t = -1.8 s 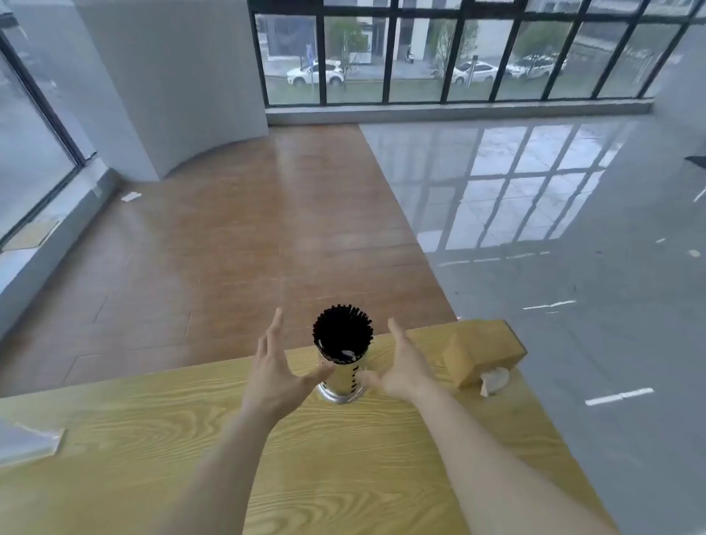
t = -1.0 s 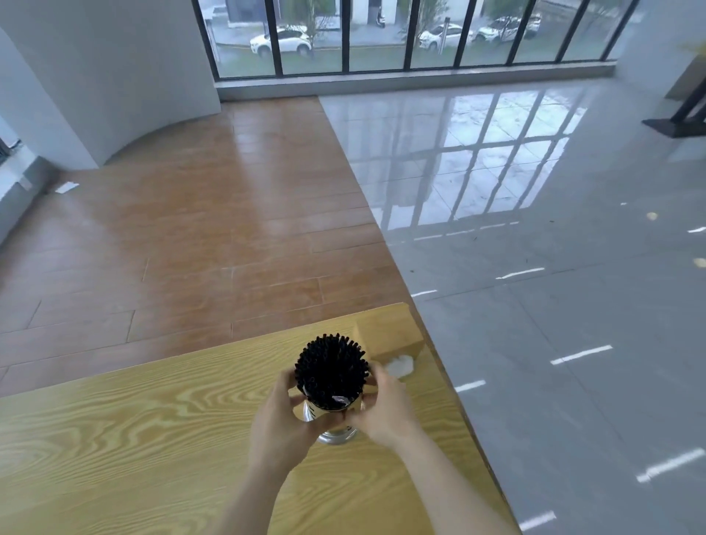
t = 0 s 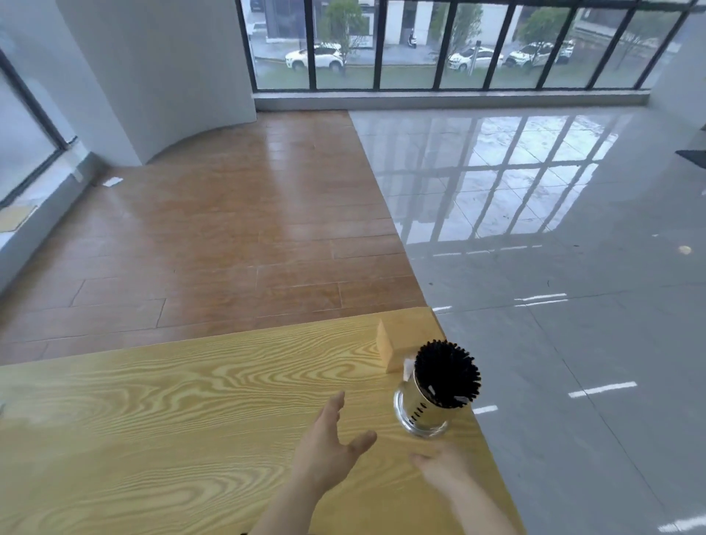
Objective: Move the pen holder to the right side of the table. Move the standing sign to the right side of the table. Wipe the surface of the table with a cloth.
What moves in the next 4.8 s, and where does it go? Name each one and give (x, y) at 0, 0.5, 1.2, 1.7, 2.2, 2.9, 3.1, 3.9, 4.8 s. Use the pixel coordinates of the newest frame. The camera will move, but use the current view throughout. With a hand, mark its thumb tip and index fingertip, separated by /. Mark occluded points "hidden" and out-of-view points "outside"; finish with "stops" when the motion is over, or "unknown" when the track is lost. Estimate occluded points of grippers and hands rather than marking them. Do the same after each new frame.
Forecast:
white acrylic standing sign: outside outside outside outside (186, 377) (413, 412) (419, 400) (419, 386) (475, 393)
left hand: (376, 429)/(342, 386) outside outside outside outside (396, 502)/(374, 435) (415, 492)/(387, 429) (408, 495)/(369, 422) outside
right hand: (407, 452)/(431, 442) (80, 480)/(119, 456) outside outside (52, 420)/(141, 373) (498, 458)/(509, 426) (510, 441)/(518, 417) (476, 450)/(524, 423) outside

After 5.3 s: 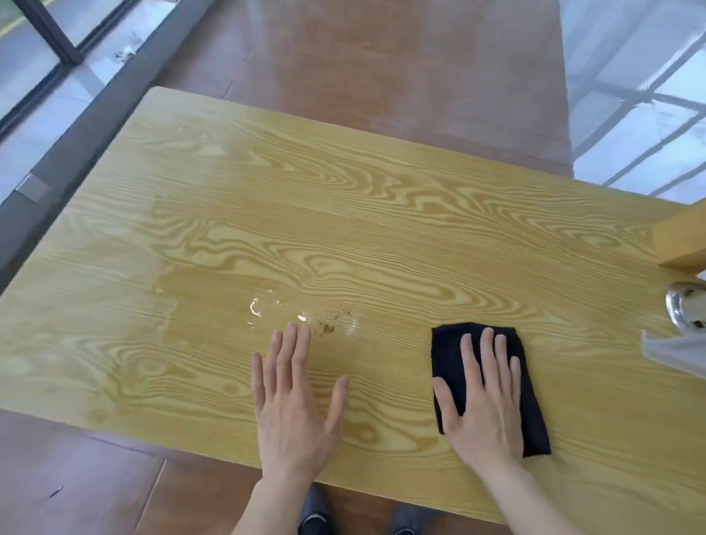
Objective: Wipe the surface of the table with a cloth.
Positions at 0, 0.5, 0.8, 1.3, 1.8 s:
dark folded cloth: (485, 388) (375, 311) (350, 325) (349, 329) (354, 385)
left hand: (343, 378)/(303, 330) (308, 358)/(267, 318) stops
right hand: (440, 381)/(470, 337) (350, 293)/(339, 278) (318, 330)/(305, 314) (299, 325)/(314, 274) (305, 388)/(302, 341)

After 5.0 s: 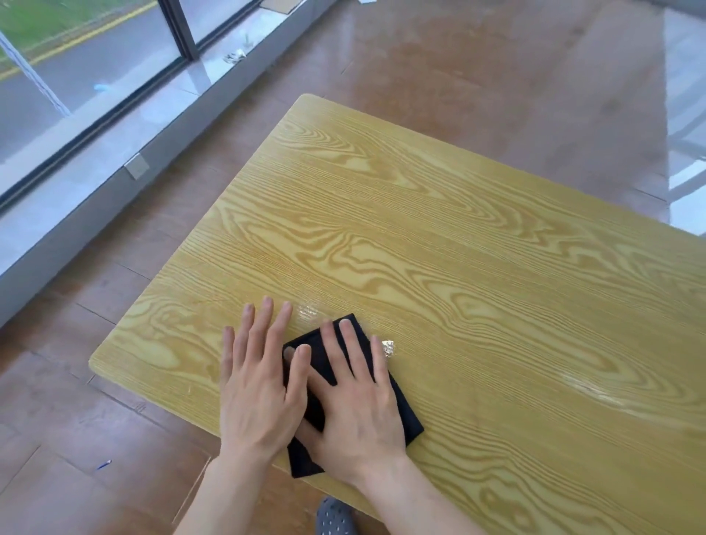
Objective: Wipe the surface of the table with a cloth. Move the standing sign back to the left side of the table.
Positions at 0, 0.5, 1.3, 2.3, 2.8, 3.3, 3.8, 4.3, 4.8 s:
white acrylic standing sign: hidden hidden outside outside outside outside (697, 310) (452, 170) (383, 98)
dark folded cloth: (347, 394) (461, 417) (451, 445) hidden hidden (493, 412) (493, 412) hidden hidden
left hand: (300, 345)/(287, 303) (369, 377)/(359, 330) (453, 428)/(456, 369) outside outside outside outside (438, 88)/(425, 23) outside
right hand: (290, 407)/(296, 348) (413, 401)/(443, 352) (482, 429)/(506, 377) outside outside outside outside (624, 134)/(646, 108) (456, 27)/(466, 21)

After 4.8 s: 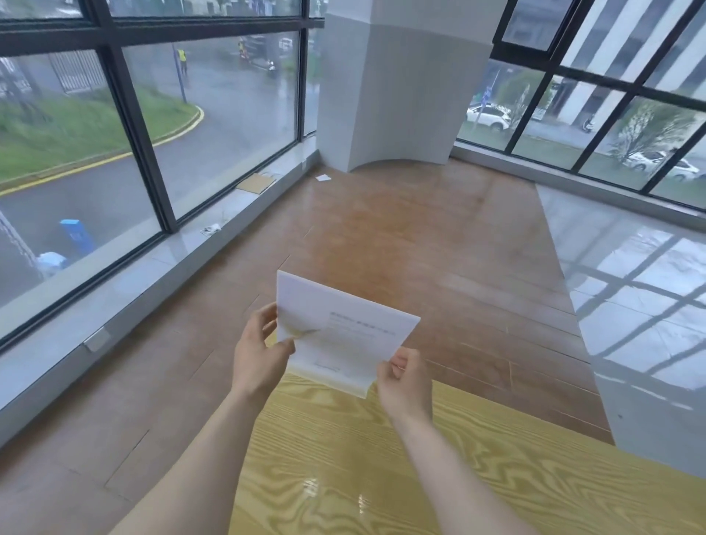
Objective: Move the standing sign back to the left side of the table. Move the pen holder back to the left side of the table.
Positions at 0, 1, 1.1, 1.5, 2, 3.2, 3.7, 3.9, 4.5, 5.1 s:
metal pen holder with black sticks: outside outside outside outside outside outside (666, 502) (645, 471) (636, 465) (625, 459)
white acrylic standing sign: (339, 334) (315, 346) (315, 346) (315, 346) (315, 346) (315, 346) (315, 346) (315, 346) (315, 346) hidden
left hand: (287, 349)/(284, 306) (309, 373)/(293, 333) (329, 383)/(312, 342) (469, 465)/(448, 408) outside outside outside/(679, 475) (697, 507)/(653, 441) (669, 491)/(620, 435) outside
right hand: (385, 364)/(391, 354) (391, 379)/(408, 351) (407, 392)/(425, 358) (547, 494)/(564, 455) outside outside outside (680, 507)/(688, 475) (675, 508)/(688, 474) outside

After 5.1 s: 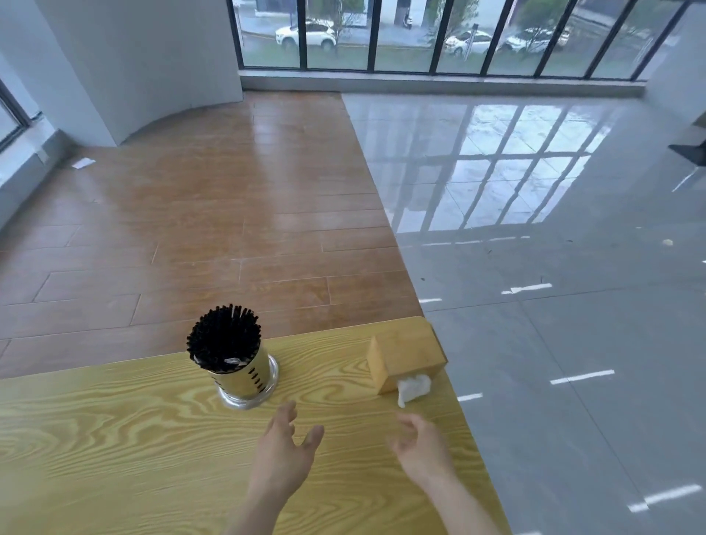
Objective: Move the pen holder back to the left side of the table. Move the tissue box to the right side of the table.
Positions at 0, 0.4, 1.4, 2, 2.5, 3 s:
wooden tissue box: (406, 356) (406, 356) (404, 349) (396, 344) stops
left hand: (320, 423)/(291, 396) (408, 391)/(372, 368) (396, 340)/(387, 333) (388, 355)/(381, 332) stops
right hand: (385, 442)/(393, 420) (459, 391)/(465, 380) (446, 340)/(445, 334) (441, 350)/(438, 331) (440, 349)/(438, 328) (441, 346)/(439, 325)

